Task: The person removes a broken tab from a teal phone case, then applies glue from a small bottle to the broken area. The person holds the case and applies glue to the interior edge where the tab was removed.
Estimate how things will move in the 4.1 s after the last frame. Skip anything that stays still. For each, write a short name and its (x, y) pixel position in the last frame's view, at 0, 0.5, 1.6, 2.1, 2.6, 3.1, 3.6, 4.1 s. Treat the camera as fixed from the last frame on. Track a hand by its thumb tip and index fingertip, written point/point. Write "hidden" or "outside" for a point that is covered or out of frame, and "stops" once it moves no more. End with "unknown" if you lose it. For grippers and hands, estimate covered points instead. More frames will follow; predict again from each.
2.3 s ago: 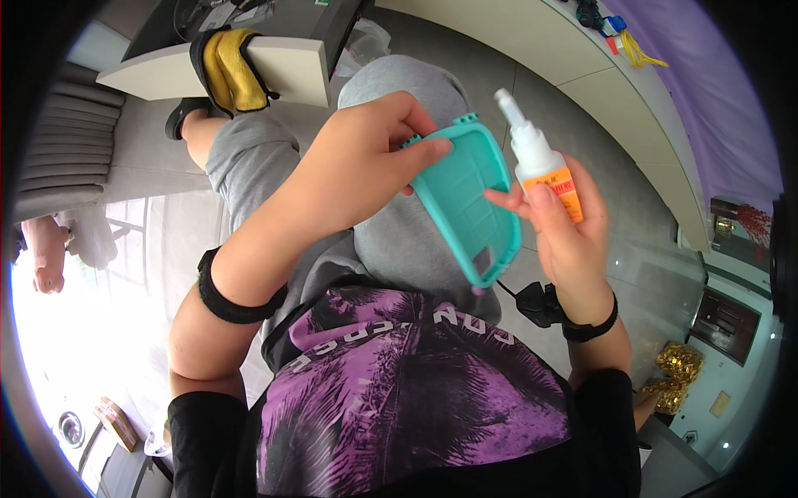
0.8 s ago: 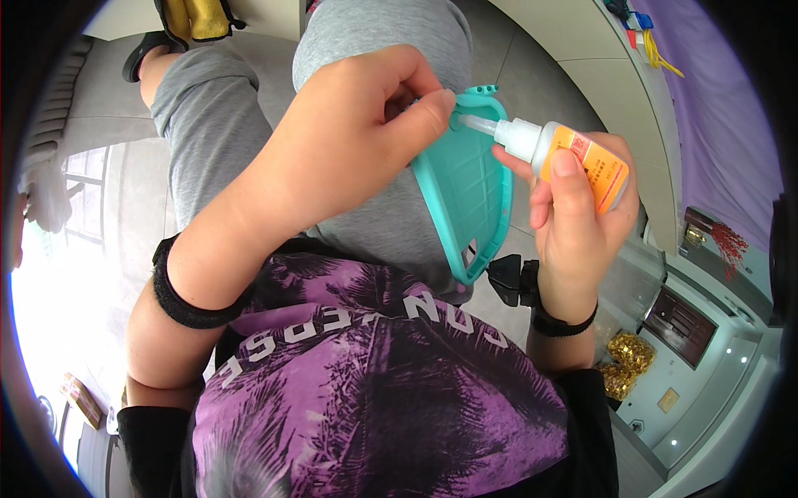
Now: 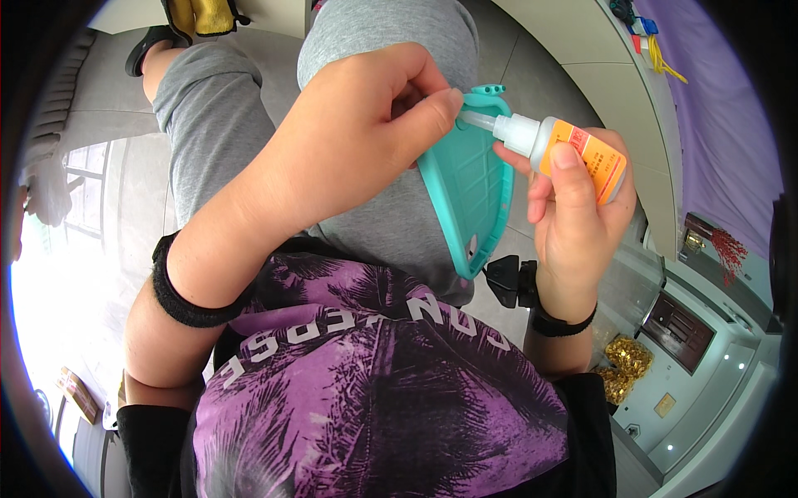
teal phone case: (468, 182) (467, 181) (474, 180) (488, 175) (482, 179) (489, 176) stops
small glue bottle with orange label: (557, 148) (555, 151) (632, 134) (609, 97) (584, 77) (567, 55) stops
left hand: (449, 105)/(429, 112) (446, 103)/(427, 113) (454, 89)/(437, 106) (454, 68)/(438, 92) (463, 81)/(441, 99) (471, 70)/(446, 94) unknown
right hand: (558, 140)/(557, 142) (556, 144)/(559, 150) (659, 153)/(645, 107) (653, 107)/(616, 52) (626, 73)/(578, 37) (612, 42)/(556, 27) unknown

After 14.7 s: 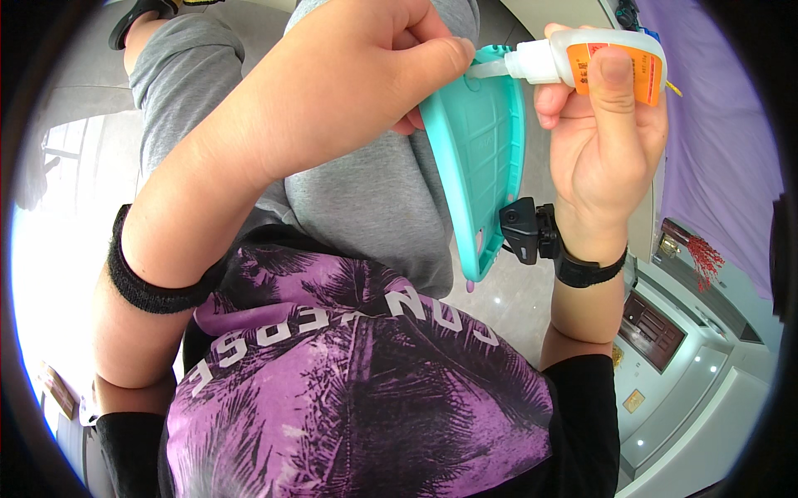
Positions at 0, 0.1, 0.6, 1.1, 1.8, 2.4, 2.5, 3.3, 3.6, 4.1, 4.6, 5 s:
teal phone case: (474, 161) (474, 161) (475, 162) (473, 162) (469, 162) (454, 161) (441, 152) (422, 157) (422, 151) (429, 98) (421, 74) (420, 93)
small glue bottle with orange label: (579, 62) (579, 62) (582, 63) (579, 62) (597, 68) (624, 94) (621, 106) (566, 162) (554, 159) (658, 172) (669, 152) (667, 89)
right hand: (626, 63)/(569, 30) (625, 63)/(568, 30) (626, 61)/(569, 29) (624, 60)/(571, 26) (644, 77)/(585, 35) (662, 112)/(624, 64) (663, 126)/(624, 74) (569, 149)/(542, 116) (561, 153)/(545, 128) (647, 171)/(637, 120) (655, 150)/(650, 107) (652, 118)/(636, 72)

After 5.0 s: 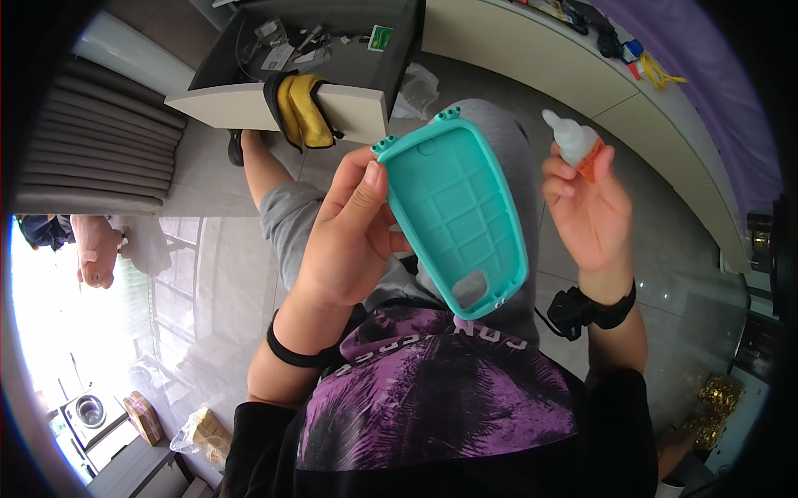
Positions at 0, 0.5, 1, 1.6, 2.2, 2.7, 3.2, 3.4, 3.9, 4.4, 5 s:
teal phone case: (454, 214) (406, 180) (373, 153) (395, 147) (523, 174) (537, 240) (506, 272) (506, 275) (503, 275) (503, 274) (512, 280)
small glue bottle with orange label: (575, 142) (576, 53) (640, 91) (666, 103) (673, 95) stops
left hand: (368, 166)/(401, 151) (321, 141)/(345, 128) (294, 115)/(323, 96) (325, 105)/(346, 93) (459, 88)/(479, 101) (481, 110)/(512, 133) (452, 135)/(487, 159) (449, 135)/(485, 159) (444, 139)/(482, 161) (462, 140)/(487, 161) (488, 157)/(498, 175)
right hand: (612, 151)/(585, 126) (582, 71)/(566, 56) (626, 90)/(634, 85) (658, 104)/(664, 106) (579, 110)/(576, 88) (554, 158)/(528, 124) (532, 175)/(503, 157) (532, 181)/(510, 158) (537, 177)/(502, 163) (539, 179)/(505, 155) (558, 179)/(516, 162)

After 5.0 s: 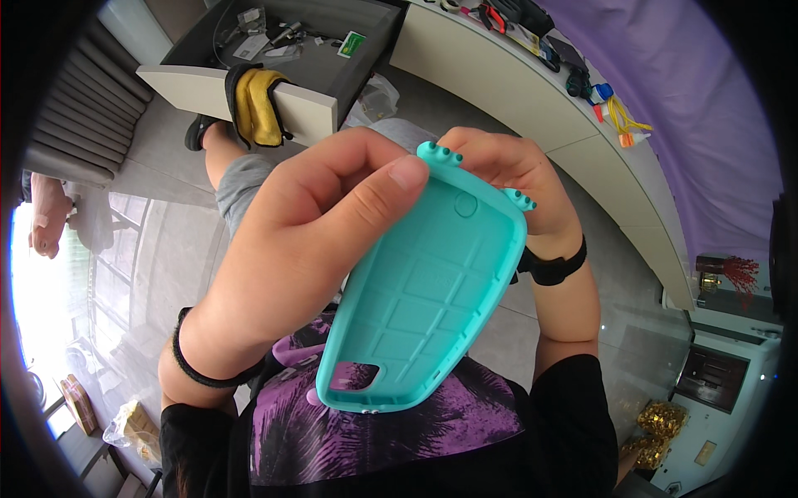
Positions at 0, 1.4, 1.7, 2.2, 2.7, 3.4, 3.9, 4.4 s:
teal phone case: (421, 294) (418, 297) (418, 297) (416, 298) (418, 304) (433, 307) (431, 313) (418, 307)
left hand: (406, 169)/(418, 189) (400, 177)/(415, 191) (398, 177)/(415, 195) (405, 182)/(418, 201) (417, 194)/(423, 209) (452, 215)/(447, 215) (444, 222)/(445, 224) (394, 196)/(409, 216)
right hand: (483, 200)/(443, 179) (468, 192)/(436, 187) (467, 193)/(429, 184) (462, 198)/(413, 169) (471, 203)/(439, 187) (484, 211)/(447, 189) (475, 214)/(441, 196) (469, 218)/(432, 197)

